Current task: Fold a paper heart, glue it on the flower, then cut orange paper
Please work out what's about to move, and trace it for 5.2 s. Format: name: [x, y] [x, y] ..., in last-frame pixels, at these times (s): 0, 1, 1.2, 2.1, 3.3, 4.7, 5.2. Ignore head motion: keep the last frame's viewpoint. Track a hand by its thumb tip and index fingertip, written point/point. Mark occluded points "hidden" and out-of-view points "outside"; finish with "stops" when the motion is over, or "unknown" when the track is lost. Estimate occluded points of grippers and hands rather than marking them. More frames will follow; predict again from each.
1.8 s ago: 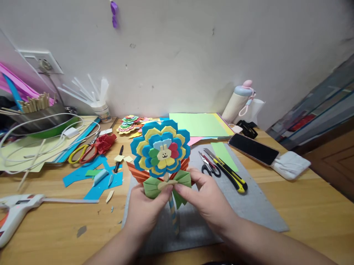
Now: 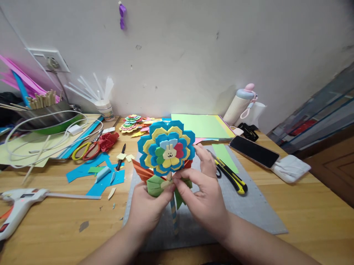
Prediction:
blue paper flower with green bow on striped stick: [169, 176] [164, 153] [172, 150] [171, 155] [163, 161] [178, 176] [176, 175]
right hand: [180, 179]/[176, 179] [177, 197]/[172, 199] [182, 193]/[176, 193] [182, 201]/[175, 201] [179, 211]/[172, 211] [186, 192]/[186, 195] [187, 191]/[189, 196]

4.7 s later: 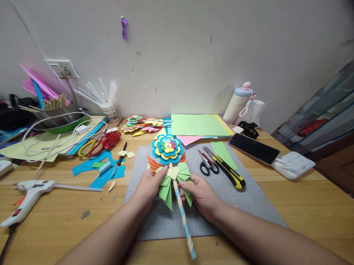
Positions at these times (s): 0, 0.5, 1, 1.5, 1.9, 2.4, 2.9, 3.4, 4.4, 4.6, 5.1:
blue paper flower with green bow on striped stick: [172, 168] [171, 166] [171, 163] [162, 154] [162, 153] [170, 146] [171, 145] [170, 146] [167, 153] [167, 152] [169, 149]
left hand: [171, 166]/[172, 170] [170, 165]/[172, 166] [174, 172]/[172, 166] [163, 164]/[163, 158] [164, 165]/[163, 158] [168, 163]/[168, 153] [175, 152]/[174, 151] [175, 153]/[172, 149] [168, 131]/[163, 124] [165, 130]/[161, 123] [166, 146]/[165, 131]
right hand: [179, 182]/[180, 186] [180, 181]/[183, 187] [182, 177]/[180, 179] [172, 195]/[171, 198] [172, 195]/[170, 198] [176, 188]/[171, 185] [175, 190]/[170, 187] [173, 191]/[170, 190] [175, 198]/[170, 196] [175, 197]/[171, 195] [176, 193]/[171, 191]

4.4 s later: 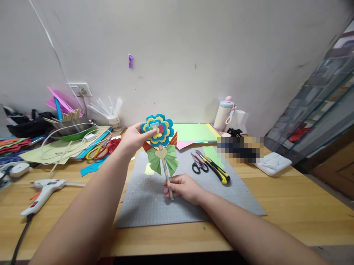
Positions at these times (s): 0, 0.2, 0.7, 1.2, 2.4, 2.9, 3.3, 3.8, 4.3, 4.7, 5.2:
blue paper flower with green bow on striped stick: [160, 149] [161, 149] [163, 147] [161, 146] [165, 147] [165, 148] [165, 147] [162, 147] [169, 139] [164, 145] [163, 146]
left hand: [160, 131]/[158, 128] [159, 131]/[156, 127] [160, 143]/[159, 133] [134, 128]/[151, 130] unknown
right hand: [167, 185]/[164, 188] [167, 185]/[165, 187] [168, 182]/[165, 184] [168, 179]/[165, 179] [173, 174]/[169, 178] [173, 176]/[169, 179] [172, 176]/[168, 180] [172, 177]/[170, 176] [175, 170]/[171, 173] [171, 177]/[168, 181] [170, 180]/[166, 182]

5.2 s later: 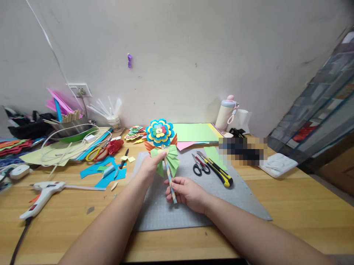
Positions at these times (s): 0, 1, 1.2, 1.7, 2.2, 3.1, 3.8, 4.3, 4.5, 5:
blue paper flower with green bow on striped stick: [163, 148] [162, 147] [161, 148] [160, 149] [184, 137] [175, 139] [174, 137] [175, 133] [171, 135] [162, 138]
small pale yellow paper square: [149, 171] [149, 171] [149, 171] [149, 171] [149, 171] [151, 169] [115, 162] [116, 154] [116, 150] [116, 150]
left hand: [167, 152]/[168, 153] [166, 150]/[169, 152] [166, 151]/[168, 152] [166, 152]/[168, 153] [143, 144]/[142, 145] [152, 171]/[152, 168] [123, 148]/[118, 150] [139, 139]/[133, 140] [158, 137]/[156, 137] [167, 148]/[170, 152]
right hand: [170, 184]/[167, 185] [170, 183]/[169, 184] [169, 185]/[167, 185] [168, 187]/[166, 186] [180, 168]/[180, 169] [179, 169]/[177, 170] [178, 168]/[177, 170] [178, 166]/[176, 170] [174, 170]/[172, 175] [168, 178]/[167, 182]

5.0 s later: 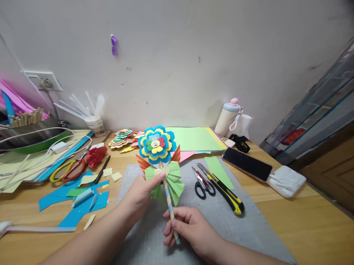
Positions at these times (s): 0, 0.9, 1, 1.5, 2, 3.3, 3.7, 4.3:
blue paper flower with green bow on striped stick: [161, 166] [163, 170] [163, 169] [185, 149] [167, 156] [130, 131] [133, 128] [133, 128]
left hand: [166, 172]/[169, 175] [170, 178]/[168, 174] [170, 177]/[167, 175] [154, 170]/[159, 169] [174, 185]/[176, 187] [151, 131]/[151, 132] unknown
right hand: [168, 220]/[165, 219] [168, 226]/[166, 226] [169, 221]/[168, 222] [189, 189]/[182, 195] [184, 194]/[180, 198] [174, 211]/[173, 207] stops

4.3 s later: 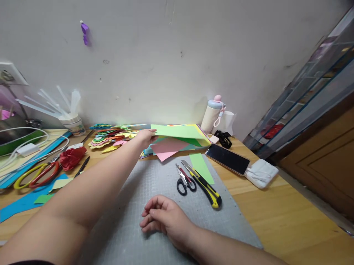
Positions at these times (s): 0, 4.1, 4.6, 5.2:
large light green paper sheet: [177, 132] hidden [114, 157] [120, 150]
bunch of assorted colored paper sheets: [173, 146] [171, 132] [171, 130] [169, 130]
right hand: [147, 211]/[149, 210] [175, 142]/[175, 139] [175, 138]/[176, 135] [171, 142]/[173, 139]

